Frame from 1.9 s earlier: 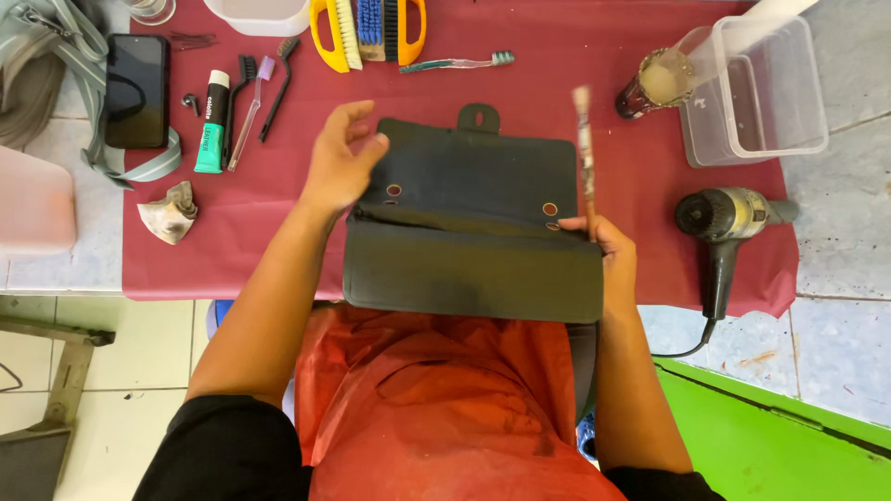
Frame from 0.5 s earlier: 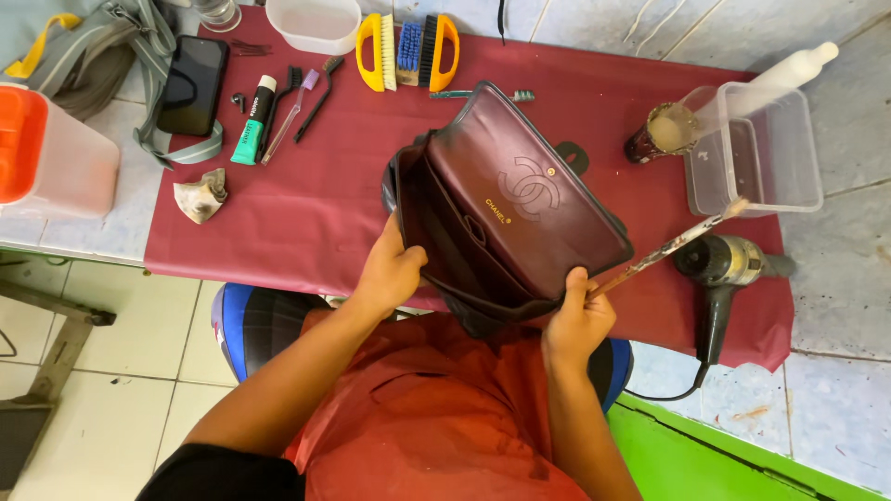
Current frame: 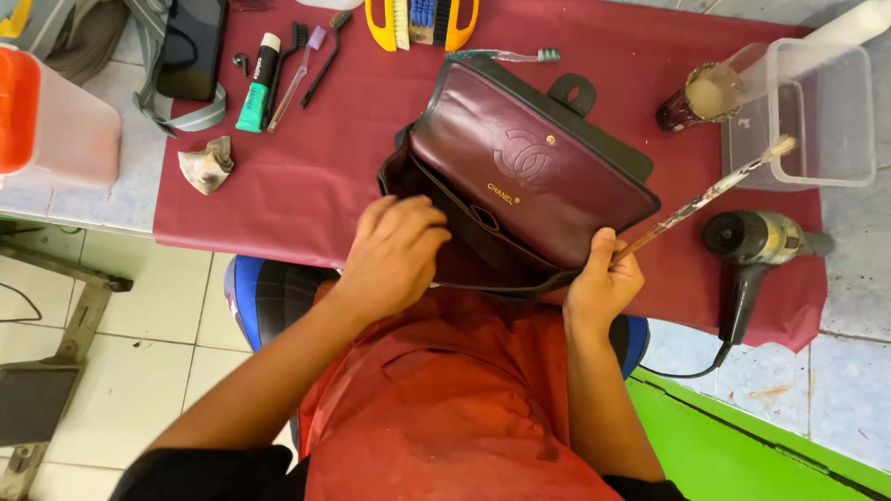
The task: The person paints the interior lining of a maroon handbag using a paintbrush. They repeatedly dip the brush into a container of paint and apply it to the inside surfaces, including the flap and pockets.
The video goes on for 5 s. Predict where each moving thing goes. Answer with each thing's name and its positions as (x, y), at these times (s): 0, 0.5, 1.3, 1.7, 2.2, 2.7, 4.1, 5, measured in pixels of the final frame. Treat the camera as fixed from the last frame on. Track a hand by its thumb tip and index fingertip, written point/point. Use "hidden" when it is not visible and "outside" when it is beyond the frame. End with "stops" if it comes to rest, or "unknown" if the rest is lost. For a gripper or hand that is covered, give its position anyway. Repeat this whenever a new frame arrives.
black handbag with maroon lining: (508, 188) (505, 195) (487, 166) (484, 158) (484, 173) (481, 179) (479, 173) (479, 169)
long wooden paintbrush: (703, 199) (712, 174) (678, 94) (694, 98) (602, 163) (613, 177) (871, 280) (697, 142)
left hand: (434, 252)/(447, 235) (447, 271)/(448, 247) (440, 254)/(458, 196) (444, 255)/(468, 176) (448, 239)/(460, 181) (416, 240)/(446, 187) (417, 253)/(449, 180) (419, 250)/(447, 177)
right hand: (610, 232)/(592, 264) (609, 210)/(592, 235) (595, 153)/(588, 176) (601, 176)/(615, 181) (553, 256)/(586, 225) (549, 257)/(579, 230) (835, 328)/(861, 265) (677, 98)/(751, 101)

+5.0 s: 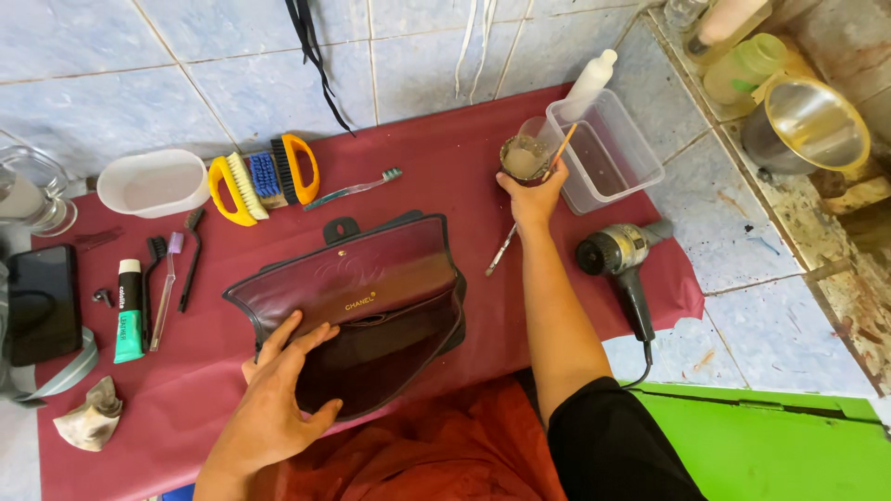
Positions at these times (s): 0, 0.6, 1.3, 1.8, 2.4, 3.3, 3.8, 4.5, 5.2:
long wooden paintbrush: (532, 199) (534, 236) (562, 305) (770, 263) (653, 256) (642, 294) (643, 283) (460, 358) (452, 343)
clear plastic paint cup in dark holder: (526, 157) (522, 197) (529, 256) stops
left hand: (335, 406)/(332, 331) (339, 404)/(329, 328) (341, 405)/(335, 326) (341, 409)/(334, 330) (341, 409)/(336, 336) (344, 406)/(343, 334) (346, 415)/(333, 341) (350, 427)/(333, 352) (353, 430)/(332, 355)
right hand: (500, 175)/(552, 156) (497, 218)/(535, 196) (523, 290)/(564, 267) (806, 254)/(757, 246) (636, 248)/(619, 248) (631, 278)/(638, 286) (687, 295)/(694, 300) (420, 360)/(437, 354) (402, 347)/(418, 346)

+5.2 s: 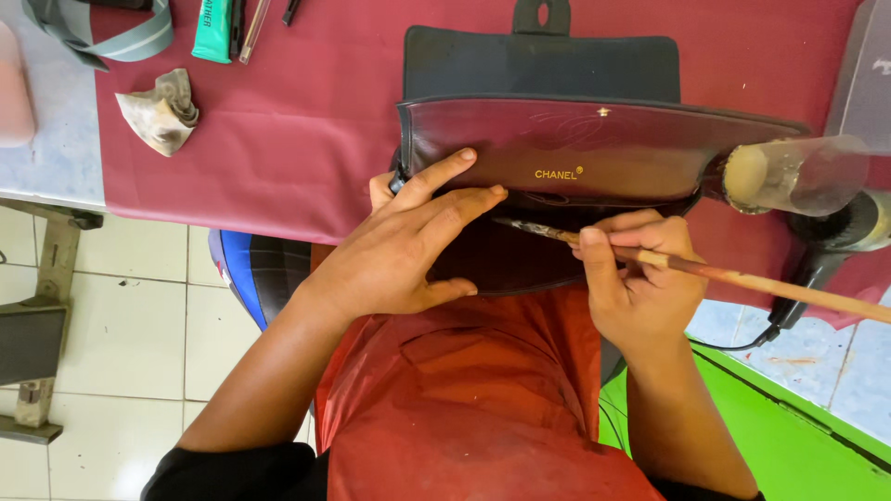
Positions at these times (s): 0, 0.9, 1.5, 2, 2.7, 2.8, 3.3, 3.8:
black handbag with maroon lining: (554, 170) (559, 157) (557, 153) (558, 152) (552, 152) (552, 151) (548, 152) (544, 152)
long wooden paintbrush: (682, 264) (566, 271) (547, 258) (557, 237) (571, 267) (553, 269) (581, 269) (598, 263)
left hand: (471, 287)/(497, 193) (478, 280)/(491, 159) stops
right hand: (594, 228)/(621, 241) (507, 216)/(517, 236) (469, 222)/(490, 233) (490, 206)/(516, 218) (516, 209)/(531, 239) (483, 222)/(504, 241) (533, 215)/(546, 250) (530, 228)/(545, 247)

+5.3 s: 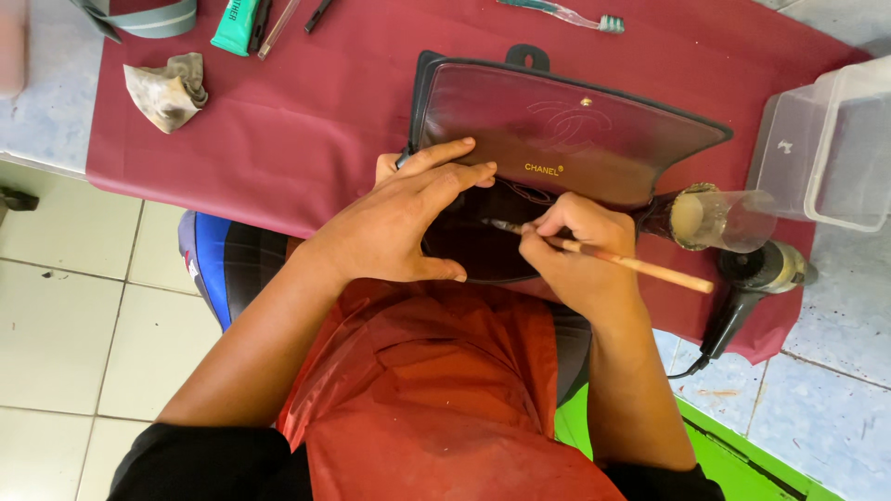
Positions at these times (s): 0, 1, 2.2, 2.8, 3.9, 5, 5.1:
long wooden paintbrush: (596, 253) (569, 244) (582, 239) (599, 245) (599, 281) (599, 260) (608, 266)
right hand: (530, 225)/(544, 242) (519, 225)/(533, 236) (536, 212)/(544, 223) (538, 221)/(545, 234) (565, 240)/(568, 262) (558, 229)/(570, 249) (567, 228)/(577, 251)

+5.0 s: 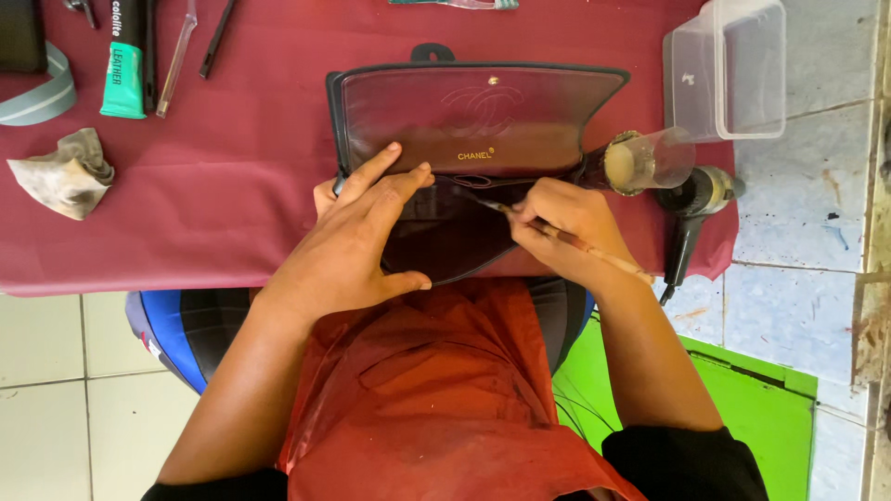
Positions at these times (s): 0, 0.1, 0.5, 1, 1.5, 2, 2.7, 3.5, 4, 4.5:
long wooden paintbrush: (554, 232) (564, 236) (554, 248) (556, 231) (536, 230) (557, 220) (550, 210) (550, 211) (561, 227) (571, 221)
right hand: (509, 213)/(525, 230) (517, 210)/(532, 231) (495, 225)/(509, 241) (495, 213)/(508, 225) (468, 220)/(483, 227) (522, 218)/(527, 221) (517, 212)/(523, 218) (537, 204)/(541, 212) (533, 213)/(540, 227) (538, 213)/(544, 220)

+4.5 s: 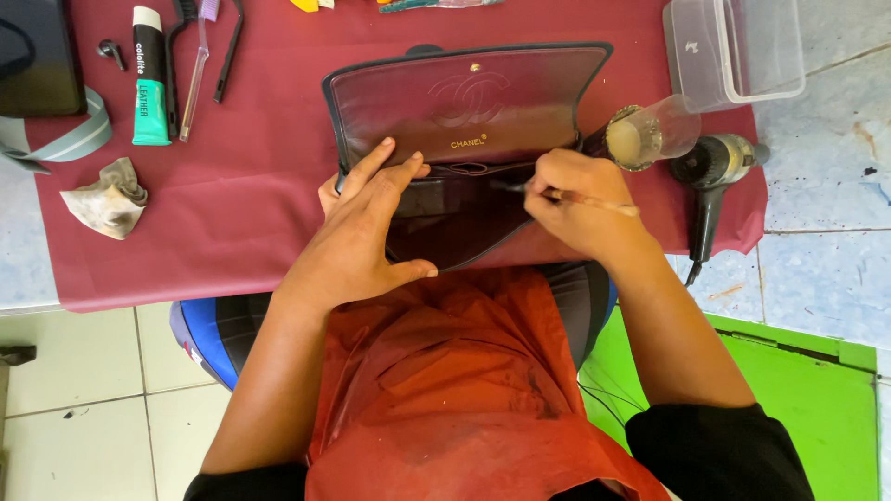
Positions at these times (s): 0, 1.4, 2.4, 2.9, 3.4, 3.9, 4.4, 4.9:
black handbag with maroon lining: (464, 150) (457, 161) (465, 156) (467, 154) (473, 151) (475, 153) (477, 154) (478, 166)
long wooden paintbrush: (568, 196) (543, 190) (572, 206) (824, 185) (776, 175) (769, 227) (769, 233) (703, 226)
left hand: (432, 275)/(419, 159) (432, 287)/(425, 176) (434, 283)/(428, 174) (434, 279)/(428, 173) (438, 277)/(432, 169) (441, 280)/(434, 170) (445, 277)/(435, 172) (441, 287)/(436, 186)
right hand: (535, 193)/(541, 198) (530, 190)/(534, 194) (514, 193)/(524, 208) (890, 214)/(876, 224) (722, 142)/(727, 154) (753, 186)/(760, 211) (771, 201)/(772, 222) (769, 216)/(771, 238)

